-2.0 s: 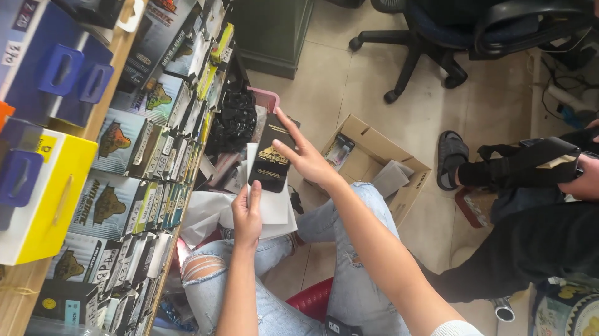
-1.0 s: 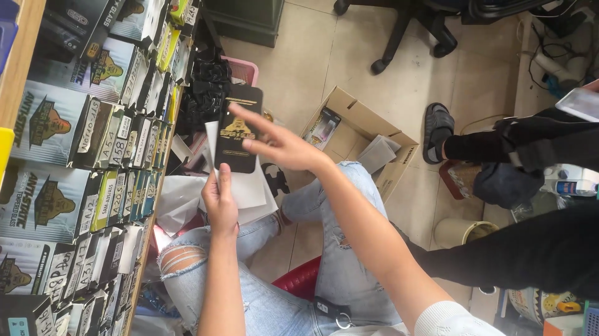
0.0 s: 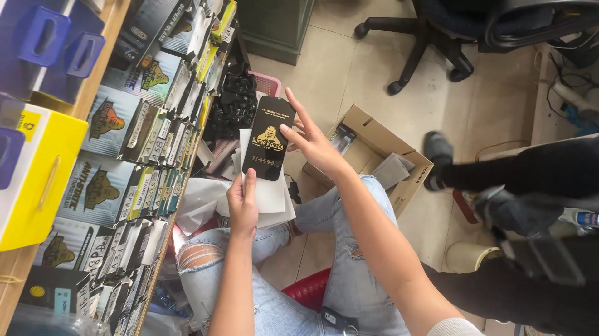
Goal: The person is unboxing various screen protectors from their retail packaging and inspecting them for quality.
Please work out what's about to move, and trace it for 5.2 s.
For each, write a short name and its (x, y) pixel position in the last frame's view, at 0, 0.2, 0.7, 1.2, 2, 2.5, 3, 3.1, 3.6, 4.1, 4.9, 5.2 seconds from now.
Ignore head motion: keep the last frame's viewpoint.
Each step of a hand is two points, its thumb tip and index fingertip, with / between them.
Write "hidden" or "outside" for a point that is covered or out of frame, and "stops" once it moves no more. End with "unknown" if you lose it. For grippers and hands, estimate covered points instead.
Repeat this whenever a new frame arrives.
black screen protector with gold logo: (270, 138) (260, 137) (254, 132) (273, 140) (270, 137) (276, 136) (269, 148) (280, 129) (281, 118) (272, 145) (272, 194) (279, 169)
left hand: (249, 165)/(262, 179) (244, 166)/(256, 173) (240, 168)/(253, 171) (257, 172)/(255, 192) (253, 171)/(265, 176) (262, 173)/(270, 181) (250, 170)/(263, 169) (252, 171)/(263, 173) (260, 170)/(272, 177) (262, 167)/(273, 182) (258, 167)/(270, 182) (264, 172)/(271, 179)
right hand: (280, 127)/(286, 88) (272, 147)/(265, 116) (264, 180)/(250, 175) (278, 124)/(281, 91) (279, 122)/(283, 87) (268, 134)/(270, 131) (260, 150)/(264, 147) (272, 127)/(277, 127) (285, 121)/(284, 117) (274, 137)/(273, 108) (274, 164)/(269, 158) (283, 135)/(277, 125)

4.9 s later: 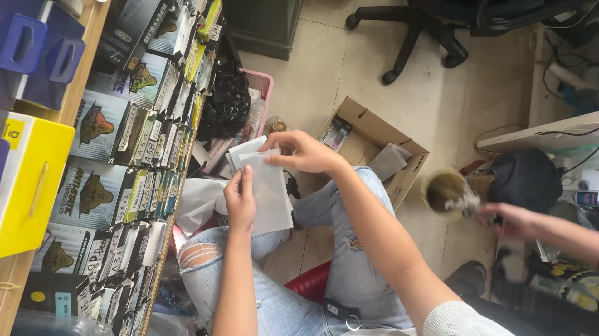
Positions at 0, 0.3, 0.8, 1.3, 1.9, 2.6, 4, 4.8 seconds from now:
black screen protector with gold logo: (266, 189) (272, 164) (281, 143) (378, 130) (372, 159) (372, 154) (379, 149) (379, 149)
left hand: (251, 163)/(264, 177) (257, 168)/(266, 174) (256, 171)/(263, 173) (248, 166)/(260, 159) (254, 166)/(267, 160) (258, 167)/(269, 159) (253, 166)/(243, 149) (264, 165)/(272, 174)
right hand: (267, 160)/(261, 154) (273, 131)/(266, 120) (285, 117)/(284, 111) (397, 113)/(396, 115) (390, 154)/(388, 150) (388, 150)/(390, 142) (268, 131)/(265, 123) (268, 132)/(269, 137)

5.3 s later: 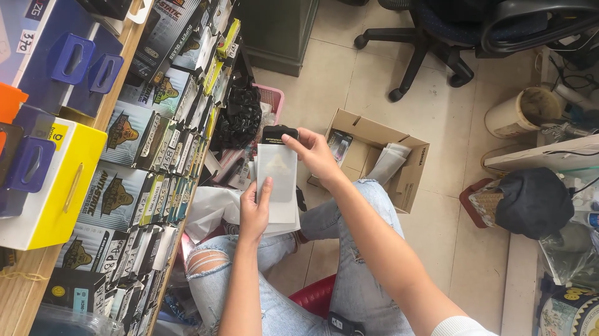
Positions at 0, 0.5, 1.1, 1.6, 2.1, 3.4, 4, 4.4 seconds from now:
black screen protector with gold logo: (278, 164) (290, 141) (291, 139) (279, 151) (265, 147) (274, 149) stops
left hand: (270, 175)/(279, 182) (275, 177)/(281, 188) (264, 181)/(275, 192) (262, 177)/(272, 193) (250, 175)/(263, 184) (256, 179)/(266, 191) (254, 178)/(266, 189) (254, 175)/(267, 186)
right hand: (281, 138)/(284, 144) (293, 123)/(292, 130) (300, 118)/(297, 126) (286, 133)/(282, 103) (262, 180)/(246, 175) (266, 155)/(252, 151) (263, 168)/(250, 142) (262, 180)/(246, 172)

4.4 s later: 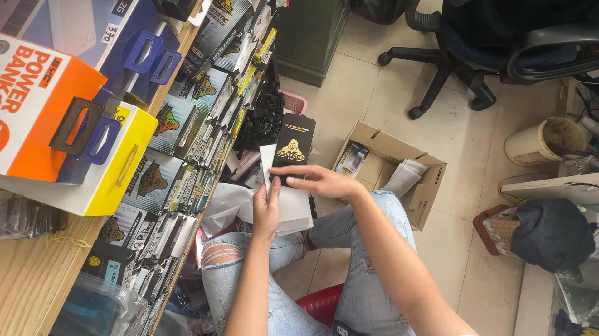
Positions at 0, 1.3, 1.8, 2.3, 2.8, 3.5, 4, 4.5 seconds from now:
right hand: (285, 180)/(270, 171) (291, 158)/(279, 152) (287, 180)/(272, 159) (301, 150)/(295, 126) (287, 182)/(273, 162) (294, 163)/(281, 158) (305, 147)/(314, 112) (289, 193)/(273, 173)

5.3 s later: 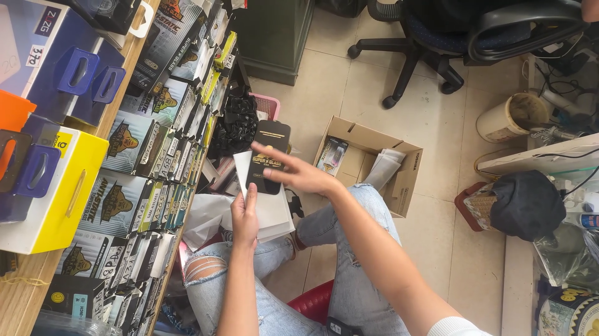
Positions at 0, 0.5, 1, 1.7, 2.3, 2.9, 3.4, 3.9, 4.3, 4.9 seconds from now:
black screen protector with gold logo: (269, 157) (268, 155) (276, 159) (271, 155) (255, 152) (257, 151) (267, 155) (273, 153) stops
right hand: (263, 174)/(252, 145) (263, 174)/(248, 169) (275, 148)/(274, 119) (268, 152)/(258, 133) (259, 191)/(244, 182) (268, 171)/(256, 166) (269, 163)/(261, 131) (269, 168)/(256, 152) (270, 154)/(269, 145) (269, 152)/(269, 145)

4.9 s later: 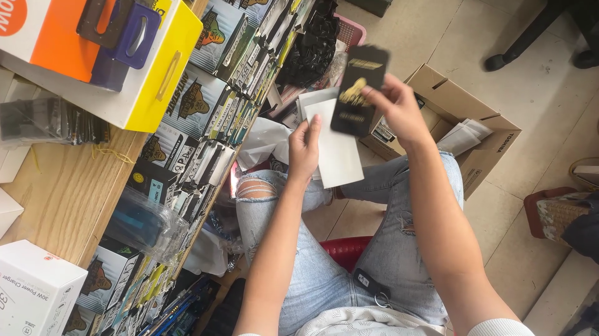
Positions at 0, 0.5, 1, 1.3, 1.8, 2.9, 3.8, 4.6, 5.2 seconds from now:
stack of white translucent sleeves: (331, 140) (342, 150) (336, 151) (336, 151) (330, 143) (338, 133) stops
black screen protector with gold logo: (359, 91) (376, 66) (353, 97) (351, 105) (333, 151) (446, 152) (456, 143) stops
left hand: (316, 120)/(325, 130) (337, 127)/(344, 124) (337, 120)/(343, 137) (336, 122)/(340, 140) (324, 119)/(334, 121) (337, 114)/(346, 114) (326, 127)/(342, 116) (325, 123)/(319, 100) (320, 120)/(322, 104)
right hand: (356, 88)/(358, 80) (383, 73)/(381, 60) (359, 95)/(363, 67) (365, 93)/(368, 63) (344, 121)/(339, 112) (468, 153)/(470, 151) (451, 87)/(447, 83) (354, 98)/(352, 82) (358, 91)/(357, 82)

